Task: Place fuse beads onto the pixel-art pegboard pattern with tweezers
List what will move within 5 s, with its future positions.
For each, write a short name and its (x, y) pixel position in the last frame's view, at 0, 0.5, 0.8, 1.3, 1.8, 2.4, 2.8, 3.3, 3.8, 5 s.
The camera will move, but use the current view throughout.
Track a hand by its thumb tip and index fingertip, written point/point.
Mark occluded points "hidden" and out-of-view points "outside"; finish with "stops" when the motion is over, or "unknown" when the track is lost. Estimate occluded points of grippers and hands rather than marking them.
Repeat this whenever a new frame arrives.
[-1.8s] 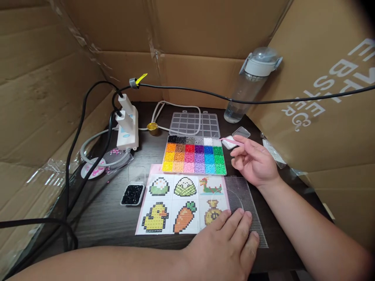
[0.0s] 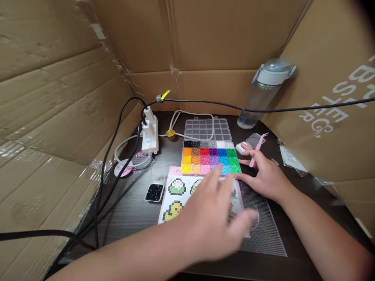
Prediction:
pink tweezers: (257, 150) (260, 148) (259, 151) (260, 151) (264, 149) (267, 151) (264, 150) (276, 152) (249, 153) (253, 150)
clear square pegboard: (251, 211) (251, 211) (251, 211) (251, 211) (251, 211) (251, 211) (251, 211) (247, 205) (243, 208) (239, 205)
left hand: (253, 216)/(234, 176) (202, 166)/(195, 157) (198, 165)/(194, 158) (200, 168)/(196, 160) (205, 174)/(195, 160) (198, 170)/(192, 158) (222, 196)/(224, 180) outside/(288, 265) (265, 268)/(266, 251) (263, 277)/(274, 254)
right hand: (236, 173)/(241, 155) (241, 171)/(246, 159) (242, 174)/(245, 161) (243, 174)/(245, 161) (244, 170)/(247, 156) (272, 154)/(261, 141) (276, 147)/(259, 144) (267, 146)/(262, 147) (236, 177)/(234, 156) (239, 179)/(239, 149)

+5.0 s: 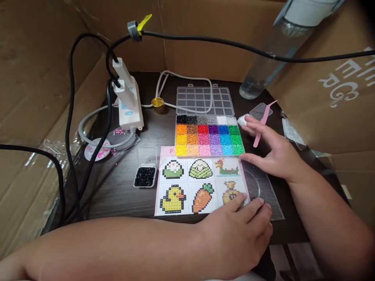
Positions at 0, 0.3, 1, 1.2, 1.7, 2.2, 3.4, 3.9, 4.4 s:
pink tweezers: (262, 123) (264, 124) (280, 129) (283, 127) (283, 114) (241, 129) (240, 128) (244, 133) (281, 118)
right hand: (242, 157)/(246, 123) (253, 150)/(251, 120) (283, 129)/(272, 115) (292, 126)/(279, 111) (272, 106)/(262, 110) (234, 122)/(223, 120) (232, 123)/(222, 123) (231, 129)/(225, 124) (275, 109)/(263, 106)

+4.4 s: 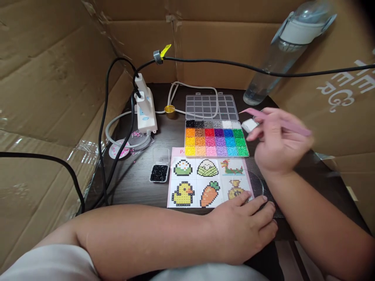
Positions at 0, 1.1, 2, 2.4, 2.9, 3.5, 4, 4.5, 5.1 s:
pink tweezers: (277, 121) (299, 111) (286, 114) (268, 120) (224, 137) (220, 138) (220, 138) (222, 135) (254, 116)
left hand: (266, 240)/(277, 224) (264, 240)/(276, 223) (272, 247)/(282, 234) (271, 246)/(278, 231) (268, 241)/(276, 230) (267, 239)/(273, 231) (269, 240)/(275, 230) (267, 245)/(277, 233) (271, 244)/(275, 229)
right hand: (271, 113)/(261, 112) (285, 107)/(285, 106) (274, 111)/(271, 113) (259, 115)/(253, 115) (211, 137)/(205, 139) (207, 138)/(205, 140) (208, 138)/(206, 138) (209, 136)/(207, 136) (242, 112)/(240, 112)

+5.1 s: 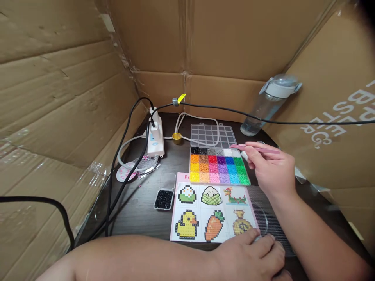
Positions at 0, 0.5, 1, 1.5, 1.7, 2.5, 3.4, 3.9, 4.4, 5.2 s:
pink tweezers: (255, 149) (213, 177) (149, 180) (139, 189) (139, 190) (193, 185) (250, 179) (288, 160) (274, 168) (254, 169)
small box of black beads: (164, 199) (164, 199) (164, 206) (166, 208) hidden hidden (213, 195) stops
left hand: outside/(290, 273) outside outside outside outside outside/(294, 280) outside/(292, 279) (299, 244)/(280, 237) (219, 173)/(223, 165) (211, 173)/(212, 172)
right hand: (245, 145)/(243, 145) (208, 181)/(197, 177) (168, 226)/(153, 210) (175, 203)/(156, 213) (173, 202)/(156, 212) (218, 204)/(212, 210) (236, 193)/(228, 196) (321, 156)/(283, 140) (290, 165)/(264, 155) (273, 160)/(245, 164)

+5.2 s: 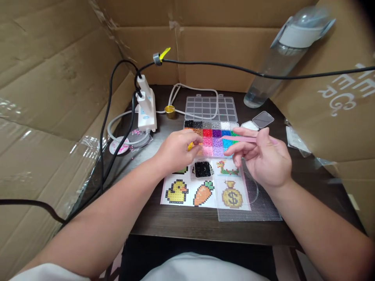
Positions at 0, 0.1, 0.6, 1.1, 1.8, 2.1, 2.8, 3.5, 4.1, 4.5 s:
pink tweezers: (243, 139) (247, 139) (281, 128) (275, 135) (260, 206) (247, 210) (241, 211) (264, 208) (243, 204) (245, 203)
clear square pegboard: (246, 190) (246, 190) (246, 190) (246, 190) (241, 186) (239, 188) (234, 189) (233, 190) (240, 189) (241, 189)
right hand: (265, 127)/(234, 135) (268, 127)/(236, 134) (302, 114)/(268, 124) (275, 129)/(267, 133) (252, 216)/(238, 194) (240, 219)/(225, 199) (233, 218)/(221, 201) (248, 217)/(236, 198) (235, 213)/(222, 197) (238, 213)/(225, 197)

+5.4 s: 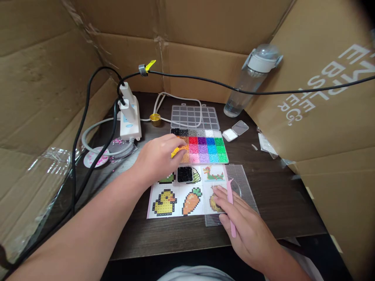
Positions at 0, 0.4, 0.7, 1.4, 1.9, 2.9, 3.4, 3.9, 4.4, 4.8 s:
pink tweezers: (231, 208) (272, 189) (263, 180) (257, 180) (257, 172) (252, 163) stops
compartment box of colored beads: (198, 144) (198, 144) (197, 144) (202, 143) (203, 144) (207, 144) stops
left hand: (184, 149)/(183, 147) (153, 121)/(155, 133) (166, 124)/(166, 134) (173, 126)/(173, 135) (176, 128)/(175, 137) (176, 127)/(179, 136) stops
right hand: (225, 215)/(213, 201) (254, 196)/(251, 179) (250, 185)/(247, 171) (245, 185)/(241, 172) (244, 177)/(240, 165) (233, 176)/(238, 158) (230, 178)/(236, 158) stops

